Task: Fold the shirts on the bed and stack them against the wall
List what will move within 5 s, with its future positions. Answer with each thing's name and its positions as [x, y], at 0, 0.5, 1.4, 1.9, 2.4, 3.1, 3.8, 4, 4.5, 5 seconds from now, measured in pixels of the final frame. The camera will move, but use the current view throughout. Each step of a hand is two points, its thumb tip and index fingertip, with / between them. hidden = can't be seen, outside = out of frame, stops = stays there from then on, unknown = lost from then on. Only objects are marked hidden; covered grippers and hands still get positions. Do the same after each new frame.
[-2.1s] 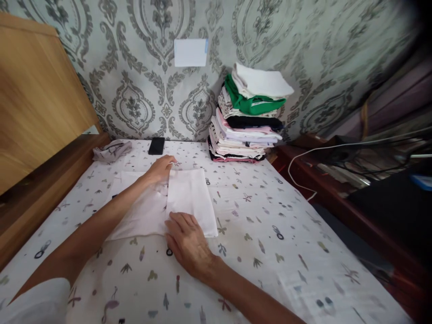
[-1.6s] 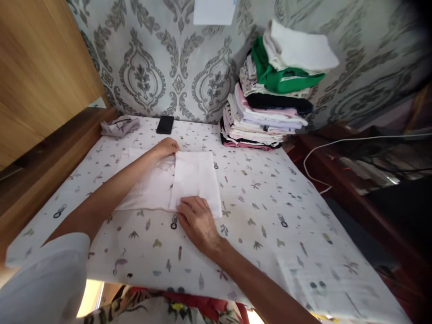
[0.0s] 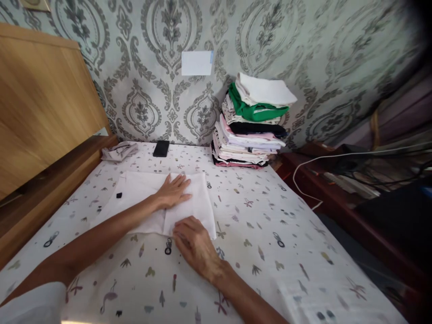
white shirt: [159, 204] [158, 204] [157, 202] [156, 203] [159, 204] [158, 203] [184, 204] [201, 207] [169, 203] [164, 204]
left hand: [192, 194]/[192, 180] [205, 186]/[206, 177] [202, 175]/[206, 172] [208, 192]/[210, 181] [211, 223]/[214, 207] [197, 184]/[208, 182] [210, 170]/[216, 168] [224, 169]/[229, 165] [169, 160]/[169, 156] [154, 175]/[150, 173]
right hand: [176, 232]/[172, 236] [201, 214]/[201, 203] [194, 228]/[187, 218] [230, 235]/[223, 228] [204, 254]/[207, 245] [207, 231]/[215, 236] [237, 225]/[243, 235] [262, 225]/[269, 237] [182, 230]/[184, 238] [142, 238]/[138, 239]

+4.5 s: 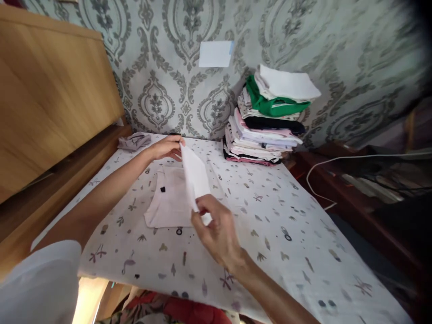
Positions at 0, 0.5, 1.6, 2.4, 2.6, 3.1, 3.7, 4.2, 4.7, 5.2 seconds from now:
white shirt: [184, 189] [174, 190] [177, 196] [177, 195] [178, 197] [181, 197] [181, 196] [177, 195] [187, 193] [215, 181]
left hand: [184, 150]/[183, 146] [167, 164]/[164, 162] [189, 195]/[192, 187] [194, 170]/[196, 170] [204, 165]/[198, 168] [201, 167]/[202, 167] [205, 168]/[207, 165] [179, 168]/[175, 167] [171, 174]/[166, 175] [192, 164]/[195, 156]
right hand: [197, 211]/[199, 218] [157, 218]/[154, 219] [193, 244]/[204, 232] [171, 221]/[172, 203] [166, 223]/[167, 201] [168, 222]/[168, 202] [167, 222]/[168, 202] [199, 209]/[204, 213] [218, 187]/[217, 188] [241, 197]/[233, 184]

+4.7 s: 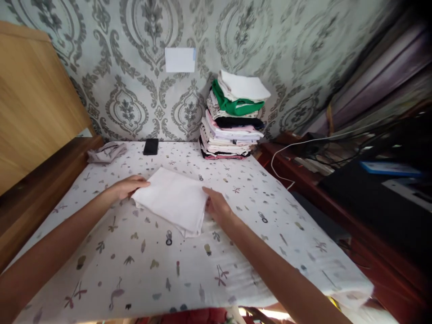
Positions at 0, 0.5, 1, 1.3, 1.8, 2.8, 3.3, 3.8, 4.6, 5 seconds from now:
white shirt: [173, 200] [193, 185] [258, 66] [246, 80] [244, 82] stops
mauve printed T-shirt: [107, 152] [107, 152] [107, 152] [107, 152] [112, 150] [172, 144] [176, 160] [171, 195] [170, 208] [168, 210]
left hand: [154, 182]/[148, 184] [173, 170]/[175, 160] [237, 67]/[231, 55] [210, 118]/[210, 110] [117, 145]/[113, 144] [157, 52]/[162, 54] [91, 70]/[101, 64] [119, 156]/[116, 156] [120, 220]/[116, 214] [127, 184]/[131, 183]
right hand: [201, 188]/[201, 189] [223, 195]/[214, 183] [283, 61]/[289, 51] [222, 88]/[228, 81] [224, 86]/[232, 79] [176, 154]/[174, 150] [286, 146]/[286, 147] [227, 150]/[229, 153] [221, 247]/[227, 258] [208, 194]/[202, 194]

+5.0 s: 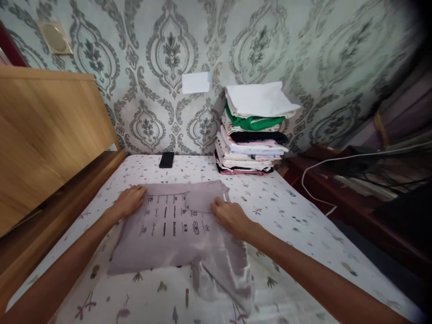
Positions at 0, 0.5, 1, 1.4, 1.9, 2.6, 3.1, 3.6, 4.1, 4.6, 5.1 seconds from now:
mauve printed T-shirt: [179, 227] [181, 219] [181, 220] [179, 217] [178, 223] [184, 227] [184, 224] [179, 223] stops
left hand: [140, 196]/[144, 196] [143, 171]/[143, 169] [160, 185]/[157, 178] [182, 214]/[180, 198] [151, 218]/[153, 206] unknown
right hand: [221, 214]/[214, 213] [208, 158]/[205, 154] [200, 183]/[200, 176] [194, 214]/[189, 206] [225, 303]/[221, 273] [243, 269]/[254, 290] [196, 200]/[194, 190] [208, 183]/[208, 178] [202, 170]/[202, 166] [200, 162]/[201, 162] [219, 202]/[215, 200]

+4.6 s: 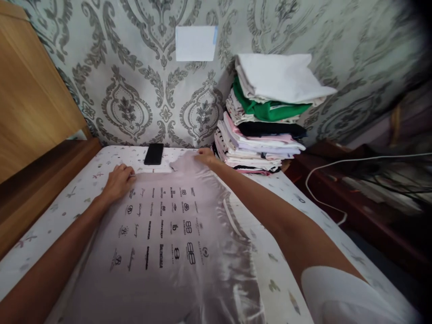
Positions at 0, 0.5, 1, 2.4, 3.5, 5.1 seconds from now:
mauve printed T-shirt: [167, 243] [166, 259] [165, 265] [178, 263] [176, 270] [170, 231]
left hand: [134, 176]/[134, 176] [120, 203]/[127, 202] [118, 204]/[124, 204] [176, 228]/[180, 232] [140, 264]/[149, 234] [111, 248]/[110, 236]
right hand: [195, 158]/[196, 157] [221, 217]/[217, 214] [229, 223]/[219, 222] [216, 199]/[211, 196] [253, 286]/[237, 268] [224, 209]/[225, 213]

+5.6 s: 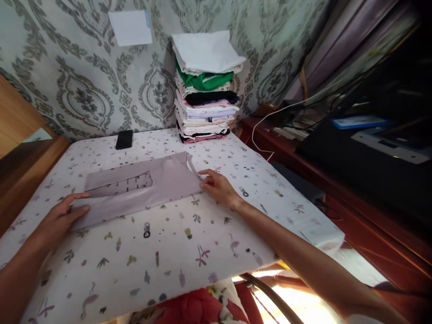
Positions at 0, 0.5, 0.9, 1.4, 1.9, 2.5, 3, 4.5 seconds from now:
mauve printed T-shirt: [140, 187] [144, 186] [142, 188] [141, 187] [144, 185] [144, 185] [143, 187] [163, 181]
right hand: [201, 185]/[197, 177] [205, 186]/[199, 180] [200, 188]/[198, 182] [167, 178]/[158, 173] [157, 179]/[153, 170] [164, 173]/[163, 165] [90, 237]/[91, 229] [149, 202]/[149, 196]

